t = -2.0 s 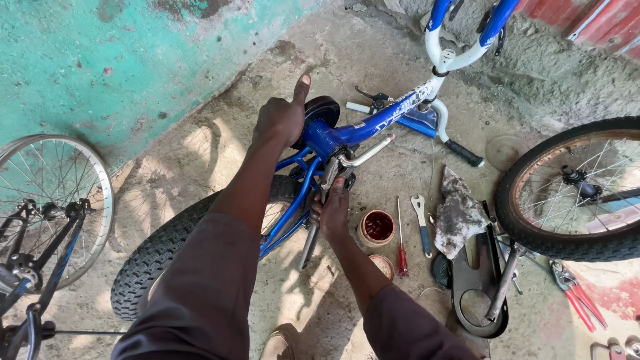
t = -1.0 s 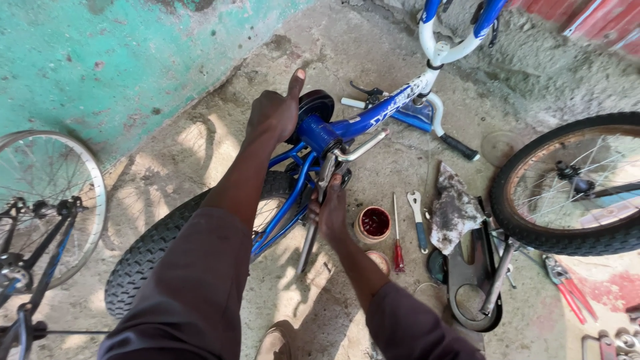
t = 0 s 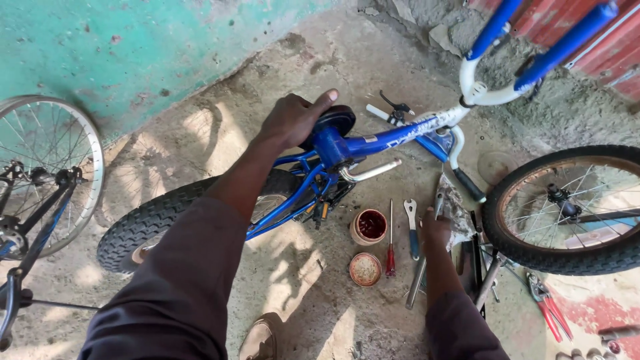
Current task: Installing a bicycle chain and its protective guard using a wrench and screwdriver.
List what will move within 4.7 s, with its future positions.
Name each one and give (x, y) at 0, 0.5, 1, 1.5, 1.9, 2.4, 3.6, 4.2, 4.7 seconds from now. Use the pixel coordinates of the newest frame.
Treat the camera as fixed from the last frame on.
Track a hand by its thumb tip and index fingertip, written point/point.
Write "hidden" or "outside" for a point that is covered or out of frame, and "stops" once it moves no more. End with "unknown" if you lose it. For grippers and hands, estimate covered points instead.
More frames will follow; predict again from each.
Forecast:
blue and white bicycle: (333, 147) (333, 145) (341, 150) (333, 142) (337, 141) (333, 158) (332, 204) (333, 177) (330, 206)
large adjustable wrench: (427, 250) (390, 260) stops
left hand: (333, 93)/(308, 134) (316, 85)/(310, 124) (314, 152)/(286, 143) (309, 188)/(295, 178) (317, 205)/(307, 191) (307, 171)/(293, 150) (312, 198)/(295, 194) (284, 172)/(269, 164) (250, 164)/(257, 169)
right hand: (427, 209)/(433, 220) (378, 145)/(379, 139) (388, 203)/(398, 181) (350, 204)/(354, 168) (355, 201)/(359, 160) (352, 191)/(348, 167) (334, 228)/(365, 219) (335, 198)/(365, 193) (326, 225)/(358, 213)

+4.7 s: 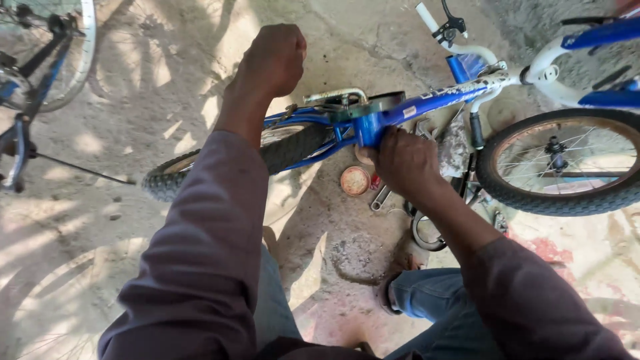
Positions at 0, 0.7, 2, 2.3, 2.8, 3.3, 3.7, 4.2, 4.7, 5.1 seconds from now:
blue and white bicycle: (368, 127) (372, 155) (371, 133) (374, 141) (367, 146) (372, 147) stops
bicycle chain: hidden (299, 110) (293, 105) (307, 107) (306, 113) (325, 97) (326, 100) (319, 107) (330, 100) (348, 114)
left hand: (292, 56)/(298, 64) (291, 82)/(293, 78) (310, 77)/(288, 94) (307, 95)/(298, 93) (302, 103)/(296, 95) (347, 76)/(325, 94) (345, 76)/(331, 93) (354, 94)/(343, 112) (379, 74)/(374, 97) (381, 82)/(376, 99)
right hand: (360, 146)/(393, 141) (364, 165)/(395, 160) (363, 146)/(395, 139) (371, 153)/(399, 142) (363, 161)/(398, 155) (382, 166)/(403, 155) (394, 143)/(413, 129) (429, 126)/(428, 122) (373, 113)/(361, 82) (402, 104)/(389, 84)

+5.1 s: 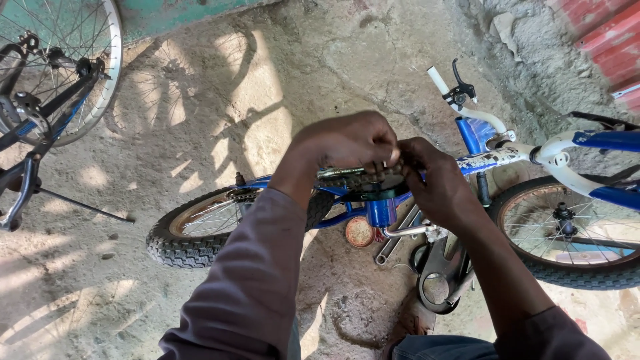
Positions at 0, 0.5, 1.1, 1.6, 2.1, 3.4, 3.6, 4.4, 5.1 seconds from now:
bicycle chain: (360, 177) (366, 186) (367, 174) (350, 176) (353, 181) (371, 183) (372, 183) (360, 189) (351, 191)
left hand: (391, 151)/(387, 165) (399, 175)/(399, 177) (393, 150)/(378, 166) (376, 146)/(359, 174) (393, 141)/(367, 175) (391, 163)/(392, 171) (395, 165)/(396, 165) (394, 181)/(390, 180) (393, 182)/(383, 185)
right hand: (410, 170)/(398, 153) (419, 173)/(403, 172) (404, 175)/(403, 174) (412, 168)/(406, 161) (411, 167)/(412, 169) (427, 172)/(410, 173) (425, 172)/(409, 175) (424, 180)/(408, 183) (428, 220)/(432, 225)

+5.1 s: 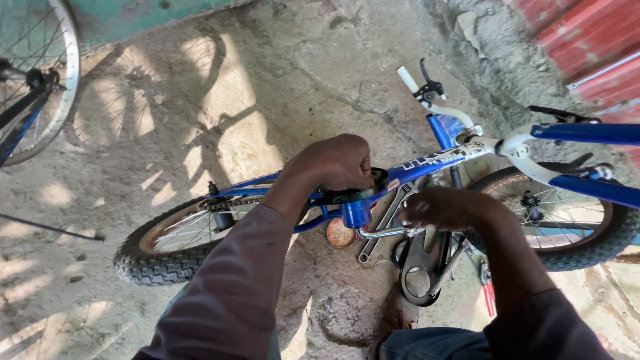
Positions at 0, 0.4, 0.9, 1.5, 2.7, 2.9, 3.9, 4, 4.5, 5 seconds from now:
blue and white bicycle: (356, 212) (360, 210) (364, 195) (367, 196) (358, 188) (363, 190) (375, 182) (375, 182) (377, 184) (381, 182)
bicycle chain: (330, 193) (238, 201) (230, 197) (256, 185) (256, 185) (256, 185) (256, 185) (256, 185) (256, 185) (247, 192)
left hand: (369, 182)/(359, 186) (370, 183)/(360, 186) (365, 163)/(358, 170) (396, 160)/(363, 158) (395, 156)/(363, 145) (395, 155)/(369, 145) (364, 169)/(354, 149) (361, 168)/(350, 149) (365, 165)/(352, 145) (353, 166)/(348, 146)
right hand: (406, 217)/(410, 221) (385, 233)/(396, 241) (389, 222)/(398, 227) (385, 217)/(394, 217) (351, 223)/(359, 235) (339, 235)/(350, 239) (343, 220)/(340, 230) (343, 220)/(340, 233) (326, 249)/(331, 226) (328, 234)/(339, 236)

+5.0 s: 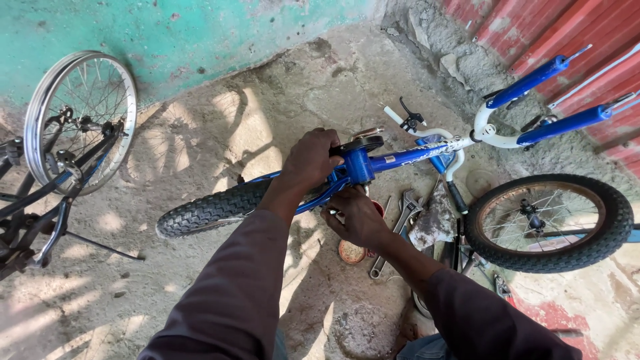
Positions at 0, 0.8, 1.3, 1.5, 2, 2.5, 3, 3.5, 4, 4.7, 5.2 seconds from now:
blue and white bicycle: (359, 166) (356, 192) (355, 207) (355, 209) (354, 209) (347, 201) stops
bicycle chain: (258, 190) (246, 199) (242, 204) (241, 202) (298, 205) (301, 207) (299, 204) (311, 213) stops
left hand: (341, 162)/(335, 147) (340, 185)/(325, 178) (331, 195)/(324, 188) (324, 196)/(360, 143) (321, 204)/(307, 194) (317, 205)/(317, 197) (316, 199)/(317, 192) (329, 184)/(324, 184) (331, 187)/(329, 188) stops
right hand: (323, 214)/(333, 216) (367, 193)/(384, 163) (368, 199)/(373, 168) (372, 199)/(376, 169) (381, 190)/(373, 166) (355, 192)/(357, 180) (348, 193)/(350, 183) (353, 192)/(359, 181) (355, 189)/(362, 179) (351, 191)/(359, 179) (357, 191)/(367, 173)

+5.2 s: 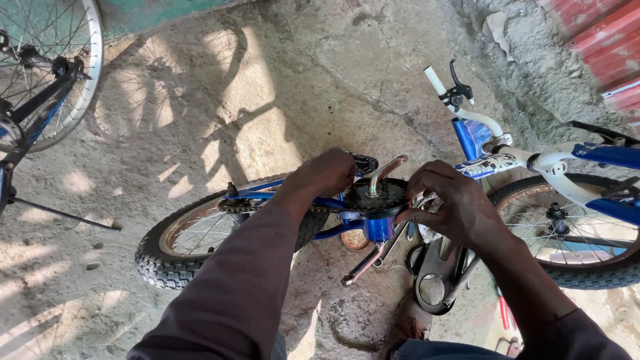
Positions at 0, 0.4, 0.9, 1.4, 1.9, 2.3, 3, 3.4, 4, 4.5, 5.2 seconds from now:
blue and white bicycle: (378, 228) (379, 230) (379, 229) (377, 229) (379, 228) (376, 230) (374, 227) (378, 213) (388, 208) (395, 175) (385, 173)
bicycle chain: (322, 209) (322, 212) (320, 210) (321, 211) (340, 207) (341, 209) (314, 205) (284, 196) (278, 197) (298, 174) (339, 160)
left hand: (354, 183)/(350, 180) (358, 182)/(348, 185) (355, 181)/(345, 187) (354, 180)/(347, 183) (339, 210)/(328, 208) (340, 211)/(336, 204) (319, 184)/(319, 179) (281, 158)/(284, 156) (252, 200)/(258, 194) (293, 119)/(270, 132) (329, 169)/(325, 163)
right hand: (397, 220)/(412, 197) (408, 215)/(419, 190) (412, 213)/(420, 194) (410, 213)/(419, 195) (413, 215)/(420, 193) (393, 219)/(400, 214) (392, 215)/(399, 208) (396, 200)/(399, 188) (410, 192)/(413, 180) (412, 157)/(433, 135) (405, 160)/(420, 150)

